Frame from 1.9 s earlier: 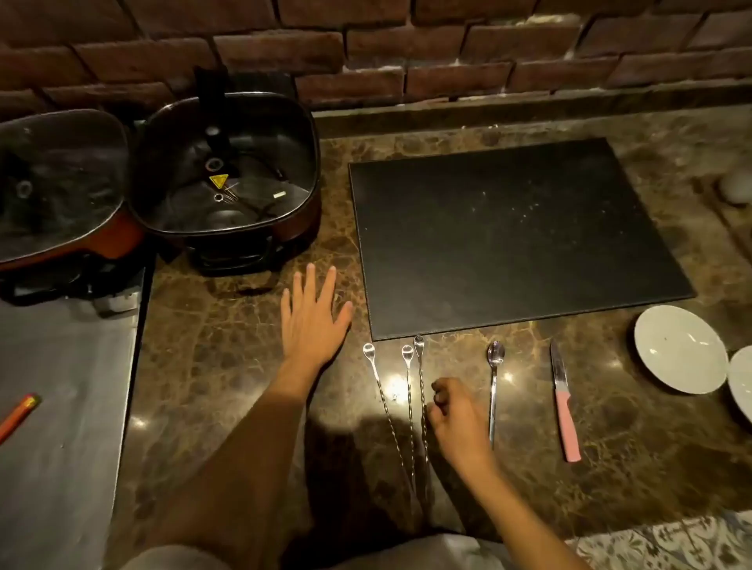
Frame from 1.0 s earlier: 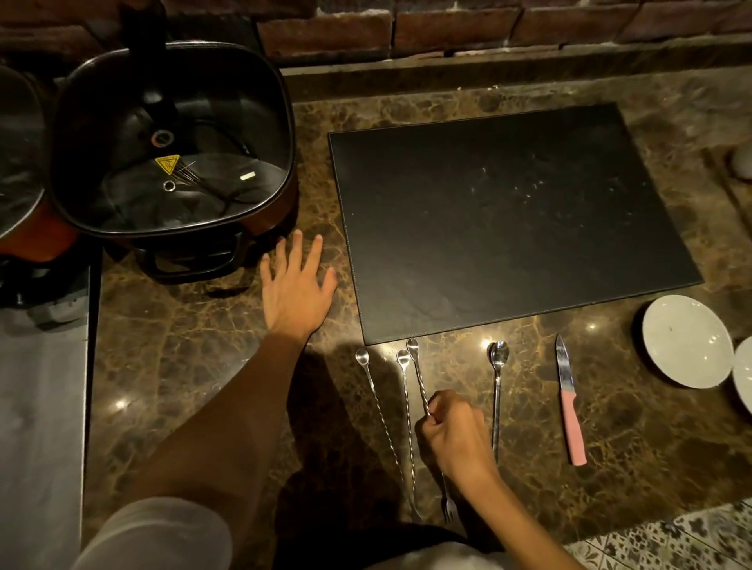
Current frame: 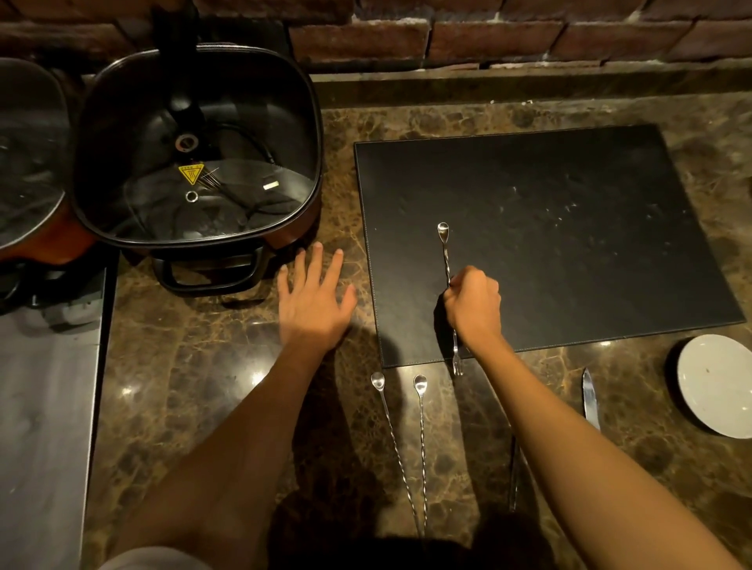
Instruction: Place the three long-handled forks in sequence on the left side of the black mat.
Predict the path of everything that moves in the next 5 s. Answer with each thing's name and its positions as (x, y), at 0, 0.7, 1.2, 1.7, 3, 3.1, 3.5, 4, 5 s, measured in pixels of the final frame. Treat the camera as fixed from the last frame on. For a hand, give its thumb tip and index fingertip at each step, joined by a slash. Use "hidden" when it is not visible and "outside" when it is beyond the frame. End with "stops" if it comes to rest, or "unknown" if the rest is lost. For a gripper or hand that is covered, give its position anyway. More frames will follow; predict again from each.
long twisted metal fork: (424, 461) (424, 461) (423, 464) (433, 388) (426, 301) stops
long twisted metal fork: (398, 458) (398, 458) (398, 458) (398, 458) (398, 458) (398, 458) (406, 455) (405, 382) (394, 302)
right hand: (455, 289)/(455, 289) (432, 453)/(437, 458) (440, 480)/(427, 482) (441, 392)/(434, 393) (419, 374)/(418, 376) (415, 415)/(416, 422) (419, 471)/(417, 468) (415, 393)/(409, 397) (402, 302)/(402, 302)

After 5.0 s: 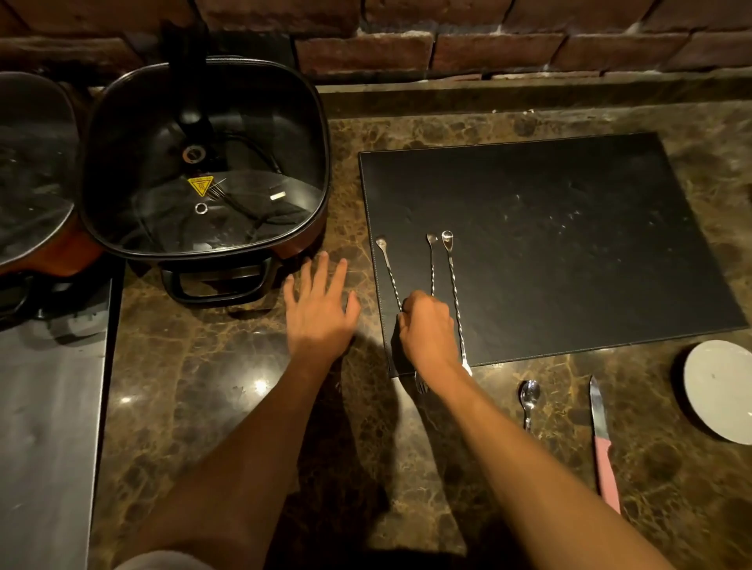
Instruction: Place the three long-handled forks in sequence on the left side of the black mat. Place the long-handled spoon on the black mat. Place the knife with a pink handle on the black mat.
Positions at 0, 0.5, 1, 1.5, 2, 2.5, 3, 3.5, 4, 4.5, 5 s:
long-handled metal spoon: (528, 411) (530, 442) (542, 438) (588, 404) (514, 297) (506, 300) stops
knife with pink handle: (603, 445) (603, 445) (603, 445) (603, 445) (603, 445) (603, 445) (603, 452) (631, 418) (563, 284) stops
left hand: (349, 294)/(338, 263) (350, 297)/(338, 266) (486, 423)/(493, 374) (531, 444)/(542, 403) (529, 443)/(540, 400) (526, 443)/(536, 399) (553, 432)/(566, 390) (573, 431)/(577, 384) (571, 427)/(574, 388) (572, 425)/(573, 392) (571, 426)/(577, 387)
right hand: (409, 311)/(410, 310) (527, 425)/(533, 429) (544, 439)/(546, 440) (589, 410)/(590, 411) (521, 293)/(519, 292) (524, 295)/(532, 299) (606, 465)/(617, 466) (627, 444)/(632, 446) (564, 302)/(569, 299) (557, 297)/(564, 291) (675, 375)/(672, 382)

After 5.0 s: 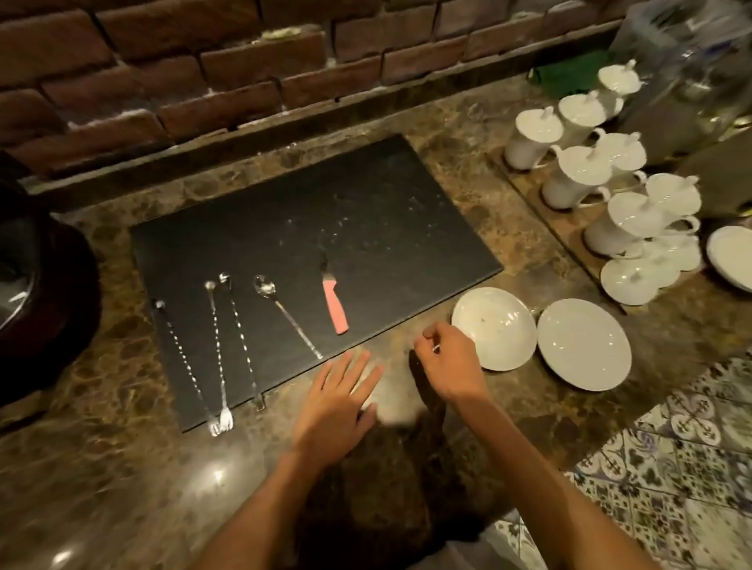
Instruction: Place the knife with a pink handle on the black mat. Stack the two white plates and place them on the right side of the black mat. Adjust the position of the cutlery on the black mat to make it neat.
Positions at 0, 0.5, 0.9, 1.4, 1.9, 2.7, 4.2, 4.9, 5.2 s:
white saucer plate: (584, 344) (584, 344) (580, 345) (588, 340) (497, 326) (487, 308) (444, 250) (435, 252) (435, 252)
left hand: (372, 410)/(376, 372) (508, 379)/(506, 370) (552, 365)/(560, 359) (560, 355)/(568, 365) (472, 346)/(479, 344) (458, 326)/(475, 315) (257, 402)/(230, 389) (142, 378)/(122, 354) (146, 377)/(120, 355)
right hand: (418, 334)/(421, 340) (625, 316)/(617, 323) (610, 325)/(603, 327) (618, 319)/(622, 329) (526, 298)/(526, 305) (517, 286)/(534, 297) (459, 278)/(459, 272) (199, 364)/(200, 363) (178, 366)/(188, 360)

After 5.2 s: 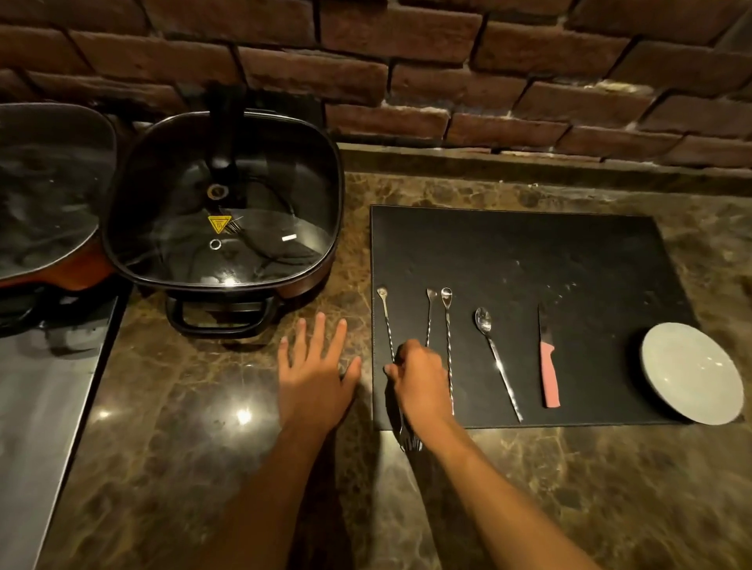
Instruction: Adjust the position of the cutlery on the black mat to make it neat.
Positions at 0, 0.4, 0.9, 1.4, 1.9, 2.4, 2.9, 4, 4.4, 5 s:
long twisted metal fork: (428, 341) (428, 341) (428, 341) (428, 341) (428, 341) (428, 341) (426, 365) (410, 341) stops
long twisted metal fork: (392, 364) (392, 360) (389, 349) (386, 343) stops
right hand: (393, 364)/(402, 362) (397, 358)/(397, 359) (394, 342)/(396, 346) (392, 335)/(392, 341) (391, 335)/(391, 339) (400, 333)/(400, 339) (434, 361)/(433, 365) (417, 338)/(418, 343) stops

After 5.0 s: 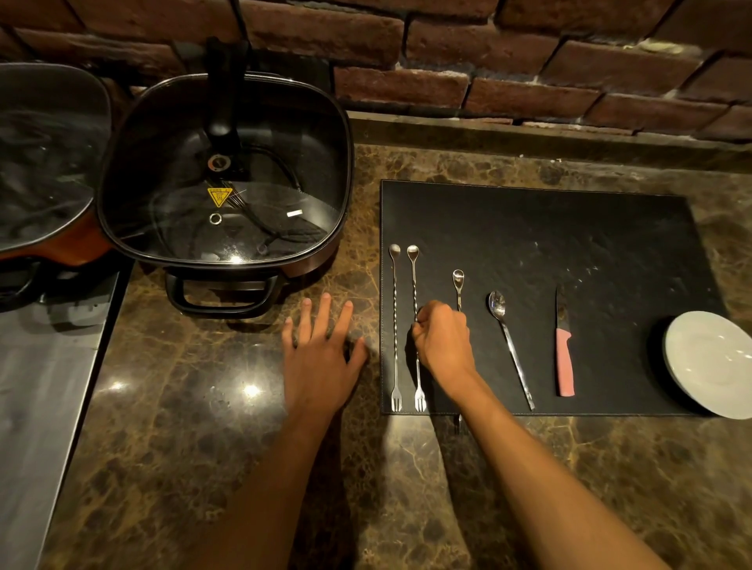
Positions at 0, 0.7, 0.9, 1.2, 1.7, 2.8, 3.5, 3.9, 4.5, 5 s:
long twisted metal fork: (459, 300) (461, 349) (463, 349) (448, 335) (435, 326) stops
long-handled metal spoon: (512, 349) (512, 349) (512, 349) (512, 349) (512, 349) (508, 341) (489, 329) (481, 322) stops
right hand: (423, 323)/(423, 323) (461, 334)/(467, 336) (466, 342)/(470, 343) (451, 328)/(455, 331) (440, 318)/(441, 321) (481, 325)/(481, 326) (490, 326)/(492, 328) (483, 318)/(485, 323) (478, 314)/(483, 319) (509, 321)/(508, 339)

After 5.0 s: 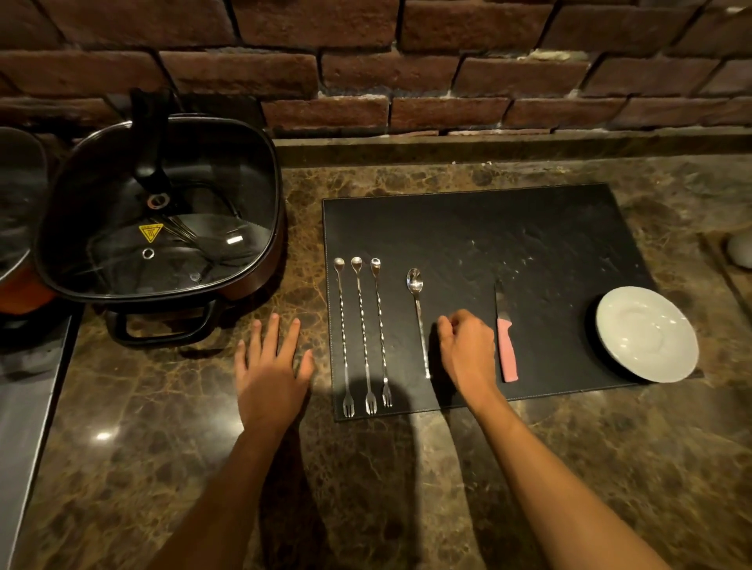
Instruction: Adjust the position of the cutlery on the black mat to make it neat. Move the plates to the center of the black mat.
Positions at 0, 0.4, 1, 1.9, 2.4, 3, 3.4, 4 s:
knife with pink handle: (504, 329) (504, 329) (502, 328) (472, 316) (476, 316) stops
white saucer plate: (647, 334) (647, 334) (647, 334) (647, 334) (647, 334) (647, 334) (649, 335) (591, 294)
left hand: (304, 354)/(290, 325) (415, 423)/(402, 380) (489, 480)/(484, 429) (488, 480)/(482, 430) (491, 480)/(488, 431) (584, 350)/(567, 339) (622, 334)/(656, 320) (562, 297)/(586, 290)
right hand: (446, 317)/(447, 334) (529, 346)/(522, 350) (498, 342)/(508, 337) (472, 333)/(480, 323) (488, 327)/(496, 338) (711, 322)/(691, 322) (681, 330)/(665, 327) (624, 290)/(610, 289)

